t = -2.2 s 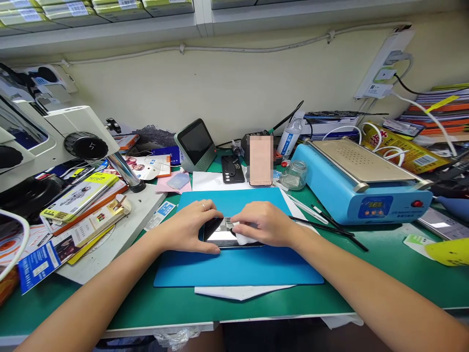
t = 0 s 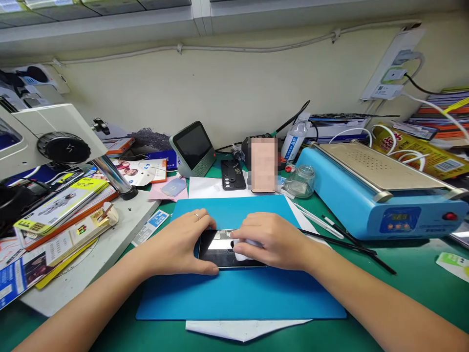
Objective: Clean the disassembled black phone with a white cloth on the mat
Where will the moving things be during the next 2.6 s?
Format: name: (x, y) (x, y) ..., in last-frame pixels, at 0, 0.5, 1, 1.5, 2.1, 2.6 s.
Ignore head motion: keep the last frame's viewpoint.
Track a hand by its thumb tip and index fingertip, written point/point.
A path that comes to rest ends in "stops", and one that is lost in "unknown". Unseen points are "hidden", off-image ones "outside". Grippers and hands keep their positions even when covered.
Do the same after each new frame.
white cloth: (245, 251) (242, 254) (238, 255) (236, 255) (238, 253) (233, 253)
right hand: (234, 250)/(232, 244) (234, 251)/(232, 245) (233, 252)/(232, 248) (233, 258)/(231, 253) (231, 265)/(225, 249) (232, 267)/(224, 248)

